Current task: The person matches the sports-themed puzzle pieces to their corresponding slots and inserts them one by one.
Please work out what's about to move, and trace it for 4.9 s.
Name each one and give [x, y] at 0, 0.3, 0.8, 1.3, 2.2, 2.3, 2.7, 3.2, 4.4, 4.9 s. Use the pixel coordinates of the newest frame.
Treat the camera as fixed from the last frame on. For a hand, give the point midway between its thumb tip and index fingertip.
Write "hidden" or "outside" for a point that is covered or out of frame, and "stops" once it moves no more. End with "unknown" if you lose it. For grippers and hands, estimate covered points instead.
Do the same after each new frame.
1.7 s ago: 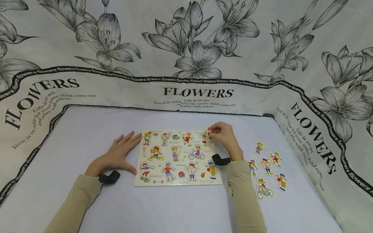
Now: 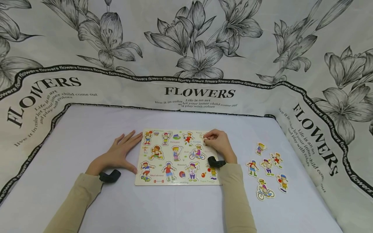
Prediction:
skateboarder puzzle piece: [234, 190] [234, 190] [234, 190] [234, 190] [234, 190] [234, 190] [234, 190] [234, 186] [197, 166] [177, 166]
right hand: [210, 138] [210, 138] [211, 137] [223, 145] [241, 186] [241, 187] [240, 187] [241, 182] [203, 165] [185, 164]

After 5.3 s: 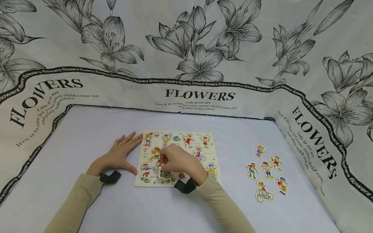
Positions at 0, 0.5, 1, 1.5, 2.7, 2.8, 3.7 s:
skateboarder puzzle piece: [163, 168] [149, 170] [145, 172] stops
right hand: [170, 166] [157, 167] [155, 169] [154, 170] [179, 151] [185, 148] [247, 138]

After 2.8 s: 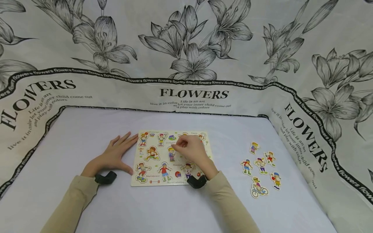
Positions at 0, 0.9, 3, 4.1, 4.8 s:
golfer puzzle piece: [254, 148] hidden [246, 145] [221, 142] [207, 146]
right hand: [181, 147] [241, 135] [254, 143] [228, 140] [213, 144]

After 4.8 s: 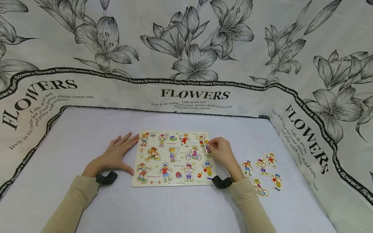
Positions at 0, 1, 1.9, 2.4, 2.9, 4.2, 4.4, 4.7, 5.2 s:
golfer puzzle piece: [208, 147] [187, 150] [174, 153] stops
right hand: [214, 145] [192, 147] [180, 149] [178, 151] [179, 153] [205, 149] [217, 149] [235, 151] [250, 165]

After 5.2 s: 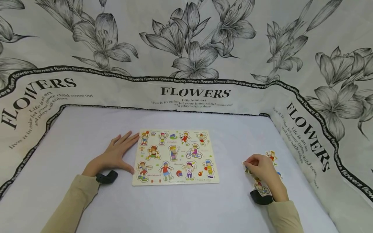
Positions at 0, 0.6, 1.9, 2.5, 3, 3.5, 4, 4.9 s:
roller skater puzzle piece: [248, 167] [247, 166] [223, 154] [209, 149] [192, 149] [177, 155] [168, 169] [166, 171]
right hand: [251, 163] [251, 163] [226, 151] [212, 147] [196, 147] [181, 154] [173, 164] [170, 170]

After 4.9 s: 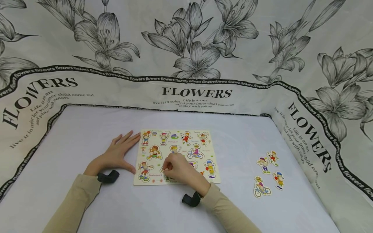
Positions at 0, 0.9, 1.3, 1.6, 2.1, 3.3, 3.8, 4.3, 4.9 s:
cyclist puzzle piece: [261, 187] [261, 187] [261, 187] [261, 187] [261, 187] [261, 187] [261, 188] [261, 188] [254, 181]
right hand: [172, 170] [180, 164] [201, 161] [214, 163] [245, 166] [266, 188] [266, 188] [265, 188] [260, 180]

